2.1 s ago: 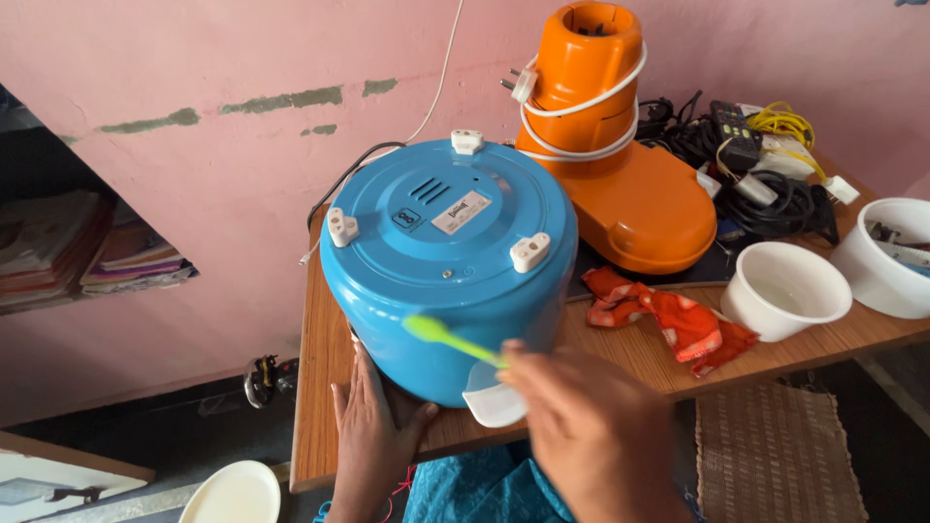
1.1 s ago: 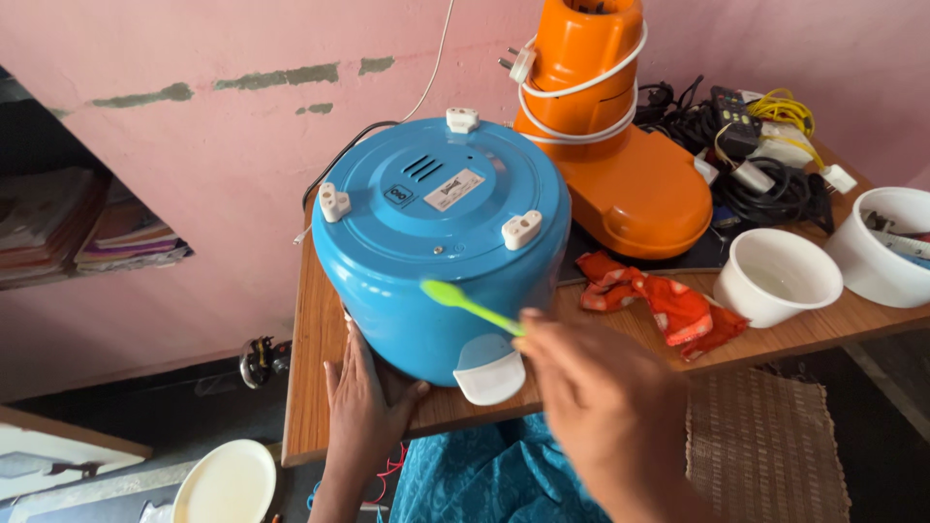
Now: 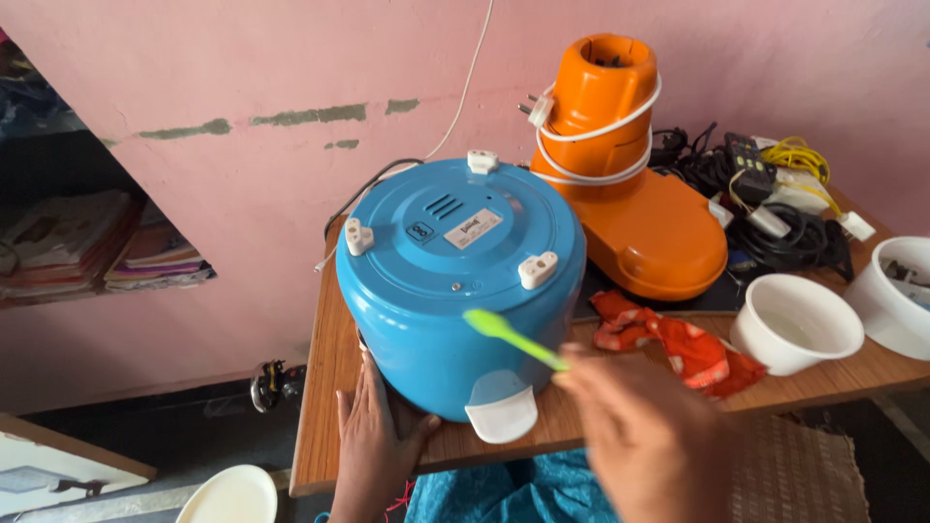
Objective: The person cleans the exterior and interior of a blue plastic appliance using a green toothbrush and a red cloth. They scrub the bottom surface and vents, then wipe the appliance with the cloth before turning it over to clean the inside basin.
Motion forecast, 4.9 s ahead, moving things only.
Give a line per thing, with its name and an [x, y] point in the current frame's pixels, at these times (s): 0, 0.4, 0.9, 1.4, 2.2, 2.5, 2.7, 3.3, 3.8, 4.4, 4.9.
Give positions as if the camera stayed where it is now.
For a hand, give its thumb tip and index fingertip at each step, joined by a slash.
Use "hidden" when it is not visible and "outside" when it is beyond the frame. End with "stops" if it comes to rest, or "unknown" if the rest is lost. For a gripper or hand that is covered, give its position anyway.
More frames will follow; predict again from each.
green toothbrush: [554, 360] [634, 334] [560, 317] [477, 367] [573, 291] [492, 253] [487, 224] [451, 284] [816, 296] [875, 352] [834, 330]
right hand: [570, 375]/[574, 352] [621, 353]/[635, 335] [561, 340]/[565, 317] [487, 386]/[484, 357] [579, 338]/[588, 312] [519, 289]/[512, 274] [501, 264]/[512, 265] [493, 320]/[497, 309] [805, 313]/[799, 312] [827, 348]/[833, 343] [806, 323]/[807, 328]

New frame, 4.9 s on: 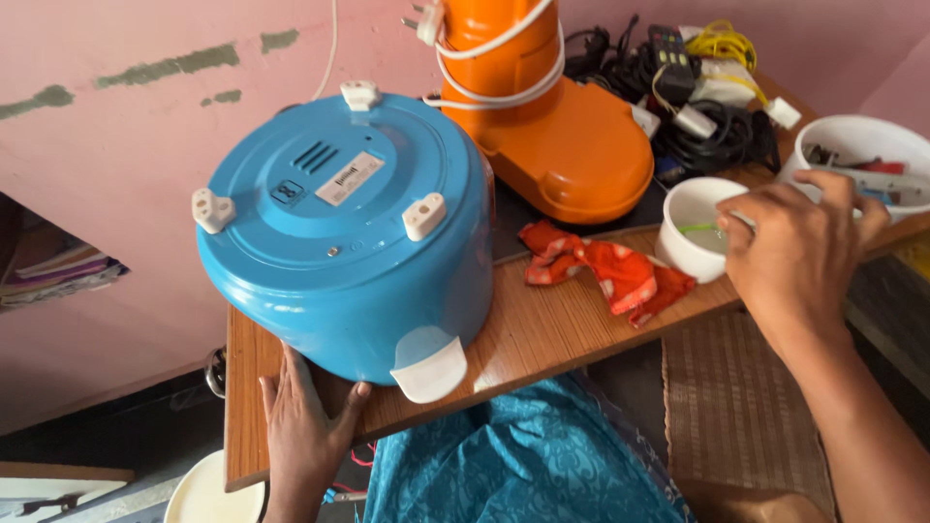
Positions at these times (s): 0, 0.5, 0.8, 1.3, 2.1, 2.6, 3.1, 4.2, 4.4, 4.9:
green toothbrush: [741, 230] [811, 235] [773, 218] stops
red patterned cloth: [607, 270] [607, 270] [577, 271] [474, 454] [367, 477] [270, 346] [213, 274] [260, 214] [277, 218] [241, 219]
left hand: [368, 382]/[281, 337] [369, 384]/[276, 337] [367, 380]/[275, 338] [392, 423]/[387, 365] [284, 435]/[348, 432] [333, 359]/[291, 291] [243, 300]/[179, 229] [281, 228]/[180, 150] [289, 222]/[185, 142] [223, 225]/[137, 172]
right hand: [728, 223]/[730, 228] [714, 234]/[703, 230] [600, 283]/[609, 274] [550, 322]/[515, 310] [482, 404]/[496, 403] [409, 47]/[402, 50] [336, 140]/[319, 99] [340, 148]/[309, 104] [341, 144]/[307, 101] [342, 141]/[301, 100]

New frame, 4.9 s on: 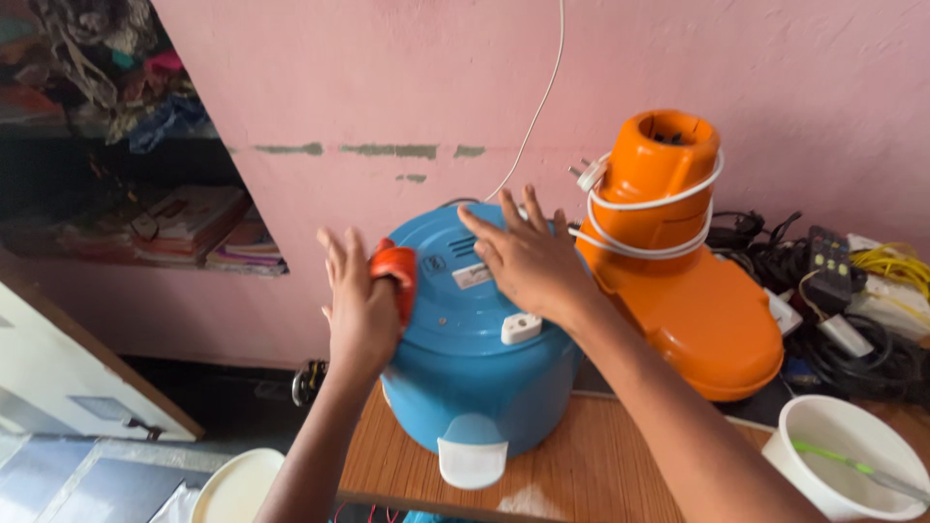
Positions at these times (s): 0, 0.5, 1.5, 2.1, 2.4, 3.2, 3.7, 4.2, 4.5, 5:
red patterned cloth: [392, 279] [449, 355] [434, 351] [405, 341] [409, 336] [408, 282] [411, 335] [347, 303] [336, 299] [404, 409]
left hand: [378, 275]/[345, 223] [471, 371]/[444, 287] [467, 368]/[376, 284] [416, 352]/[358, 280] [425, 347]/[362, 281] [483, 268]/[459, 203] [483, 345]/[467, 268] [338, 271]/[369, 281] [330, 292]/[357, 281] [412, 404]/[351, 357]
right hand: [481, 246]/[465, 209] [481, 246]/[467, 207] [479, 249]/[465, 213] [480, 250]/[466, 217] [482, 249]/[468, 213] [491, 258]/[474, 202] [491, 251]/[483, 186] [487, 247]/[471, 193] stops

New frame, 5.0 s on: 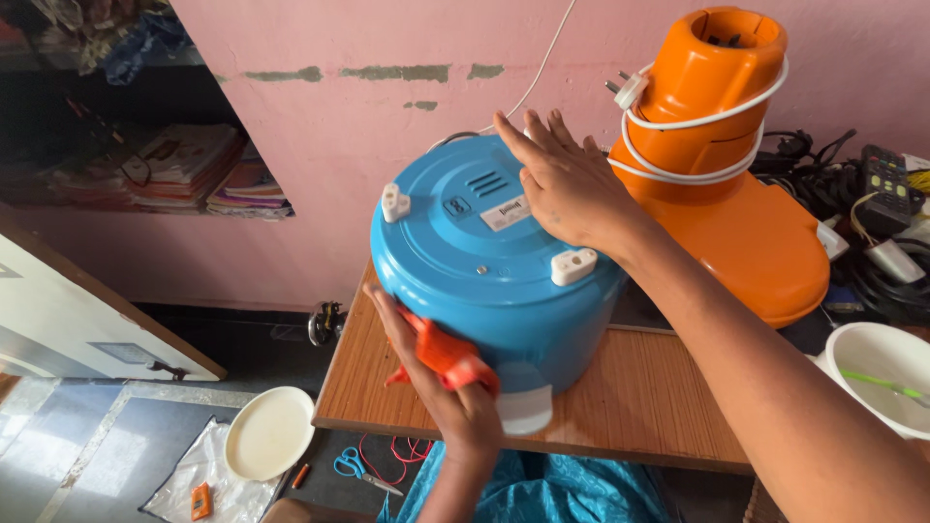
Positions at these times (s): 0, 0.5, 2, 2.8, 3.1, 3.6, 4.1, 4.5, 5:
red patterned cloth: [443, 356] [403, 330] [573, 166] [451, 142] [521, 125] [660, 229] [544, 139] [460, 124] [358, 183]
left hand: [451, 351]/[380, 302] [398, 321]/[347, 276] [426, 194]/[390, 168] [411, 181]/[382, 142] [401, 183]/[396, 162] [394, 190]/[392, 176] [397, 189]/[395, 178] [398, 187]/[395, 174] [292, 191]/[326, 159]
right hand: [527, 172]/[505, 114] [524, 175]/[499, 119] [543, 237]/[524, 182] [408, 183]/[400, 157] [456, 150]/[495, 114] [635, 198]/[613, 185] [524, 131]/[555, 134] [456, 150]/[445, 137] [401, 210]/[371, 209]

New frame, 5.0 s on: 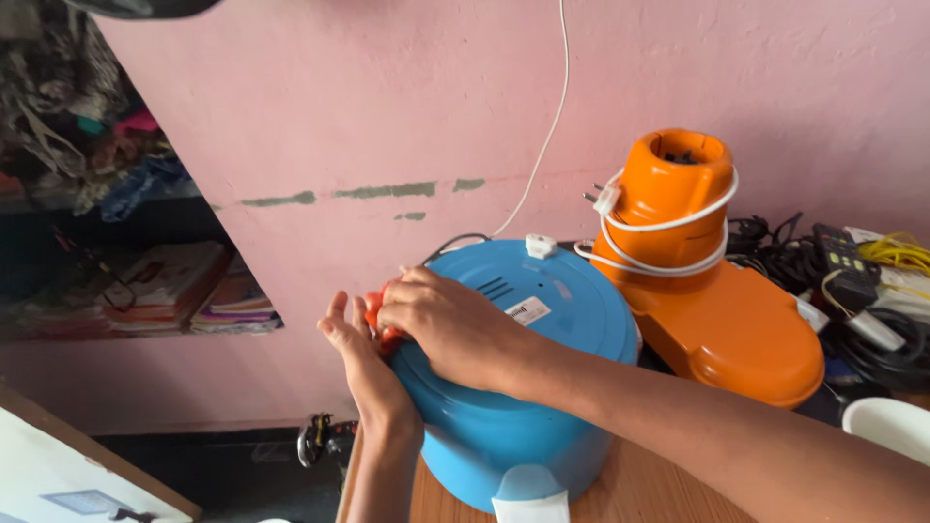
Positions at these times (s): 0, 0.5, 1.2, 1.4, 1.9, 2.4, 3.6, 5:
red patterned cloth: [384, 315] [392, 346] [407, 297] [390, 311] [396, 298] [521, 368] [593, 298] [650, 367]
left hand: [320, 328]/[344, 290] [315, 347]/[348, 304] [412, 330]/[411, 301] [411, 331]/[408, 305] [409, 332]/[412, 307] [400, 337]/[401, 299] [466, 289]/[438, 291] [469, 286]/[439, 269]
right hand: [424, 335]/[397, 338] [432, 407]/[392, 400] [420, 316]/[403, 310] [407, 320]/[389, 321] [418, 315]/[408, 310] [543, 399]/[512, 401] [605, 287]/[600, 274] [653, 406]/[657, 342]

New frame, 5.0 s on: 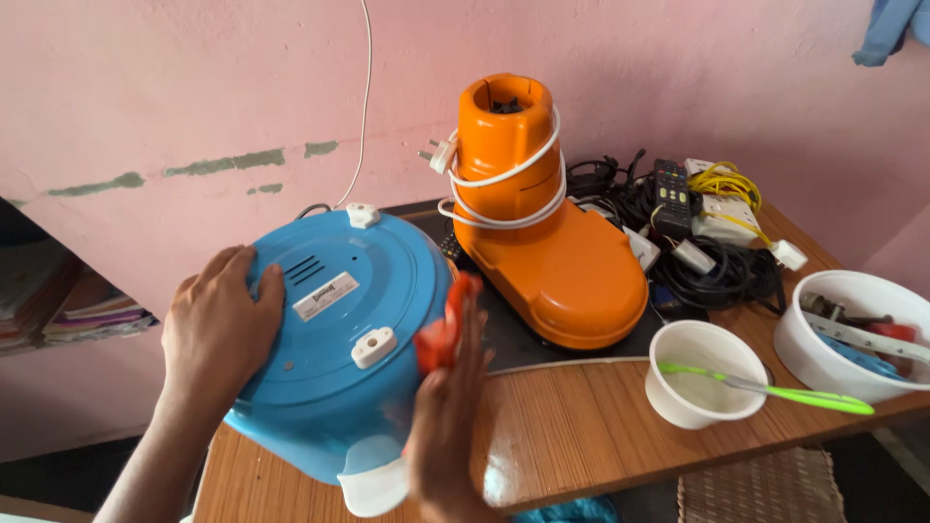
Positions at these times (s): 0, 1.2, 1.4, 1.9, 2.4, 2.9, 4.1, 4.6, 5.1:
red patterned cloth: [448, 328] [385, 249] [386, 294] [371, 280] [377, 280] [354, 245] [328, 244] [289, 298] [320, 368]
left hand: [273, 269]/[246, 252] [255, 254]/[252, 250] [257, 248]/[237, 227] [252, 251]/[246, 241] [249, 251]/[245, 242] [249, 248]/[245, 236] [116, 259]/[225, 236] [202, 259]/[254, 248] [261, 258]/[263, 252]
right hand: [438, 370]/[464, 300] [390, 271]/[374, 241] [388, 324]/[378, 291] [376, 305]/[372, 269] [378, 305]/[377, 283] [357, 258]/[351, 225] [230, 282]/[210, 252] [254, 305]/[224, 270] [237, 435]/[191, 374]

